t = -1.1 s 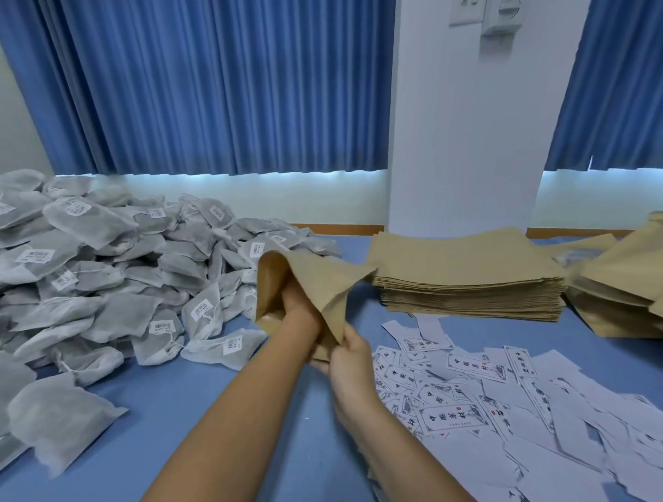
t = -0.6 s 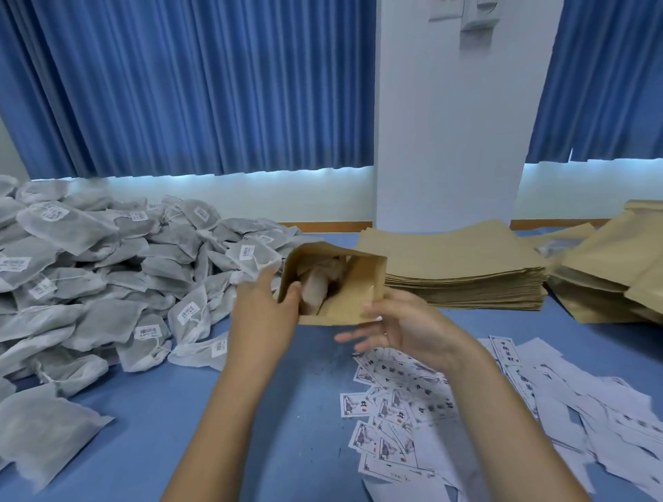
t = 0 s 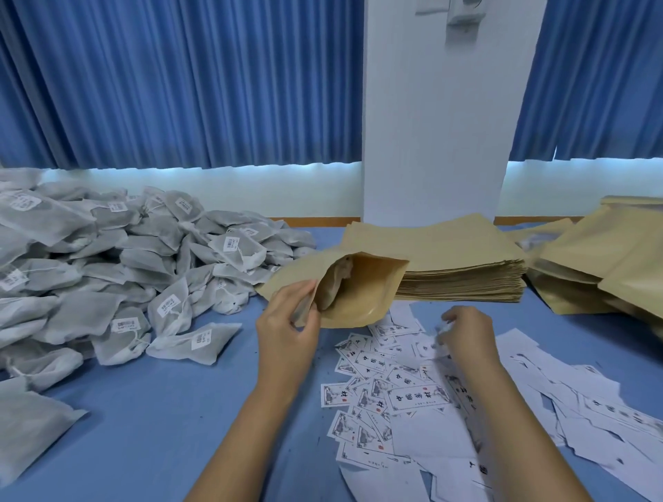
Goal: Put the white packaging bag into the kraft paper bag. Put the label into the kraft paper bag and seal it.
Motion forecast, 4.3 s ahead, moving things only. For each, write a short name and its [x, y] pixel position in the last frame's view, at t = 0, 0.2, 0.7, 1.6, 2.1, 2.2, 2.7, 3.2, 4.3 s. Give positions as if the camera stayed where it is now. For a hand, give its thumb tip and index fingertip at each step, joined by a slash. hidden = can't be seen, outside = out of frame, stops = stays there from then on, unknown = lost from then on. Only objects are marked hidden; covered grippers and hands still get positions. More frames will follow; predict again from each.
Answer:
kraft paper bag: [334, 284] [332, 285] [330, 286] [330, 289] [329, 294] [329, 295] [346, 289] [337, 291] [334, 297]
white printed paper label: [445, 329] [433, 285] [363, 312] [361, 299] hidden hidden hidden hidden hidden
left hand: [307, 305]/[315, 279] [308, 307]/[315, 281] [323, 315]/[329, 289] [315, 336]/[338, 274] [363, 343]/[365, 315] [365, 339]/[363, 315] [326, 314]/[347, 313] [329, 320]/[326, 311] [336, 333]/[334, 333]
right hand: [447, 337]/[444, 321] [429, 280]/[438, 282] [358, 313]/[371, 304] [380, 306]/[386, 329] [376, 332]/[368, 333] [378, 318]/[375, 326] [377, 305]/[372, 303] [392, 311]/[391, 311] [385, 319]/[386, 326]

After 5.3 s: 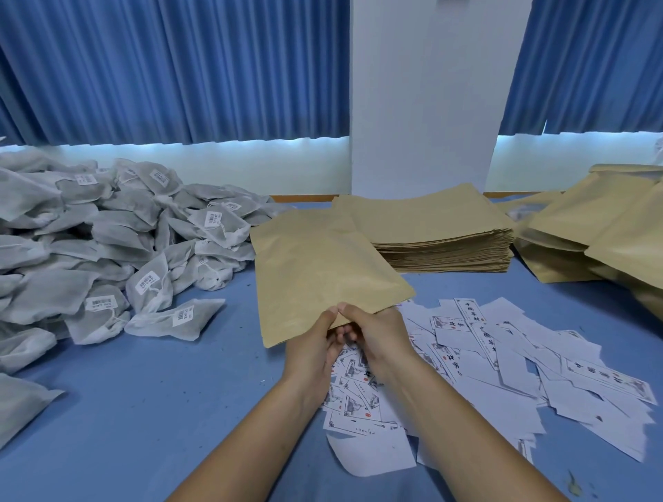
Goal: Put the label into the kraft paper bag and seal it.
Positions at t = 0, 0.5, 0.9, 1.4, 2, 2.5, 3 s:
kraft paper bag: [321, 271] [328, 271] [337, 264] [352, 263] [348, 263] [344, 272] [604, 226]
left hand: [337, 312]/[342, 318] [327, 307]/[327, 308] [301, 299]/[304, 303] [329, 304]/[337, 317] [321, 297]/[327, 310] [319, 289]/[313, 283] [558, 268]/[543, 252]
right hand: [340, 308]/[343, 309] [350, 303]/[354, 299] [365, 287]/[370, 289] [337, 309]/[342, 310] [378, 292]/[383, 289] [409, 291]/[402, 285] outside

